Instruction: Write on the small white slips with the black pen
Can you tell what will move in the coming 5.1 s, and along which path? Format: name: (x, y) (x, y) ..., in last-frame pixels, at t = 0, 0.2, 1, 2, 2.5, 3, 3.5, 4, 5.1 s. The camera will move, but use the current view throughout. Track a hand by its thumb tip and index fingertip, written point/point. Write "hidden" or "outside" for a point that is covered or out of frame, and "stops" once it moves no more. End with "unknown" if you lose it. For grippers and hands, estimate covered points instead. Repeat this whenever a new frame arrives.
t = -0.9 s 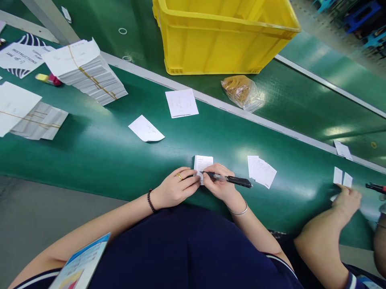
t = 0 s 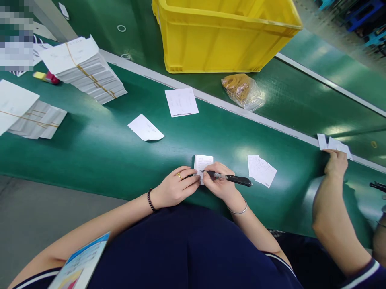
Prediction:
black pen: (229, 178) (238, 183) (236, 175) (242, 181) (231, 178) (230, 179) (230, 179) (235, 181) (240, 178)
small white slip: (204, 166) (204, 166) (218, 168) (271, 167) stops
right hand: (206, 172)/(204, 175) (219, 164)/(215, 156) (229, 158)/(240, 157) (215, 172)/(212, 166) (207, 171)/(206, 175) (207, 171)/(204, 175) (207, 171)/(205, 176) (220, 162)/(216, 155) (224, 163)/(238, 161)

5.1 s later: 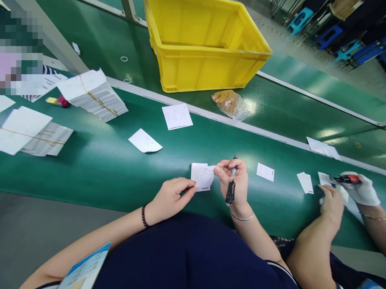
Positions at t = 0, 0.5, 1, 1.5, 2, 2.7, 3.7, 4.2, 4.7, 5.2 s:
black pen: (232, 181) (232, 181) (297, 188) (244, 198) (220, 176) (235, 185) (227, 184) (226, 185) (225, 186) (236, 184)
small white slip: (205, 177) (203, 175) (275, 182) (276, 186) stops
small white slip: hidden hidden (184, 174) (202, 188) (206, 177) (202, 175) stops
left hand: (195, 188)/(196, 187) (194, 187)/(193, 190) (184, 190)/(178, 185) (200, 205)/(191, 194) (190, 199)/(192, 196) (195, 192)/(200, 192) stops
right hand: (217, 169)/(230, 166) (215, 166)/(227, 164) (291, 176)/(299, 180) (234, 185)/(238, 180) (213, 168)/(220, 166) (217, 175)/(215, 170) (204, 179)/(204, 182) (203, 178)/(202, 182) (204, 179)/(202, 182) (212, 172)/(208, 169)

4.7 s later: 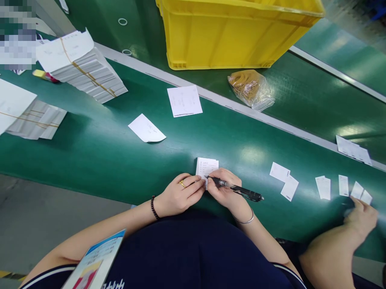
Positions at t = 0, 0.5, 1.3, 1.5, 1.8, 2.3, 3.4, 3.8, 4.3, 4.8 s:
black pen: (236, 189) (249, 188) (270, 165) (273, 183) (237, 185) (235, 186) (239, 190) (223, 178) (285, 178) (295, 182)
small white slip: (208, 170) (208, 170) (251, 166) (258, 171) stops
small white slip: hidden hidden (208, 173) (208, 173) (208, 173) (208, 173) (208, 173) (207, 174) (262, 173) (263, 179)
right hand: (211, 178)/(209, 182) (221, 171)/(217, 167) (266, 157)/(278, 155) (259, 169)/(246, 160) (212, 177)/(212, 173) (210, 178)/(208, 180) (221, 169)/(217, 161) (217, 168)/(214, 165) (273, 160)/(284, 162) (292, 167)/(291, 162)

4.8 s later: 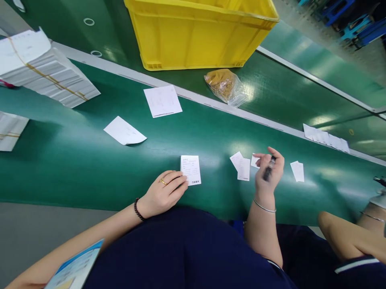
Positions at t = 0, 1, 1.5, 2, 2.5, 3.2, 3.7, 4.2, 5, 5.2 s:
black pen: (269, 169) (214, 179) (214, 180) (214, 179) (204, 173) (272, 167) (275, 175) (215, 174) (213, 179) (213, 179)
small white slip: (191, 170) (191, 170) (191, 170) (191, 170) (190, 170) (255, 167) (250, 171) (245, 174) stops
right hand: (265, 155)/(265, 151) (191, 174)/(189, 177) (191, 174)/(189, 177) (191, 174)/(189, 177) (198, 162)/(192, 157) (262, 156)/(270, 155) (256, 160)/(247, 153) (193, 171)/(190, 172) (191, 173)/(188, 176) (191, 174)/(188, 176)

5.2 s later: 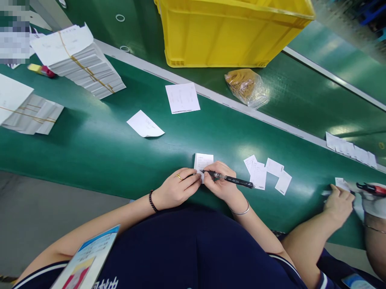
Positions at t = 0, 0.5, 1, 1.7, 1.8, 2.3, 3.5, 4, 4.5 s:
black pen: (229, 179) (228, 182) (223, 172) (280, 181) (286, 180) (234, 179) (229, 180) (219, 174) (222, 171)
small white slip: (204, 165) (204, 165) (205, 169) (268, 179) (264, 181) stops
right hand: (207, 172)/(204, 174) (215, 162)/(210, 156) (210, 163)/(215, 158) (276, 170)/(282, 168) (285, 168)/(290, 164) (210, 171)/(207, 168) (207, 171)/(204, 173) (213, 161)/(206, 155) (214, 159)/(216, 155)

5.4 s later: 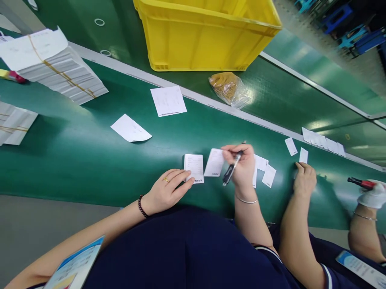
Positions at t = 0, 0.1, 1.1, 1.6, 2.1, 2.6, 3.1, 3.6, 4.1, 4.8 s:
black pen: (233, 166) (246, 159) (222, 174) (218, 177) (218, 177) (226, 176) (207, 175) (258, 149) (273, 164) (220, 177)
small white slip: (214, 162) (228, 156) (232, 147) stops
small white slip: (194, 169) (194, 169) (194, 169) (194, 169) (194, 169) (194, 169) (194, 169) (243, 149) (238, 149) (238, 149)
right hand: (224, 151)/(235, 151) (237, 146)/(247, 146) (198, 171)/(196, 170) (195, 172)/(192, 174) (195, 172)/(192, 174) (203, 166)/(199, 163) (207, 163)/(204, 159) (255, 143)/(266, 143) (265, 146)/(259, 141) (196, 172)/(193, 172)

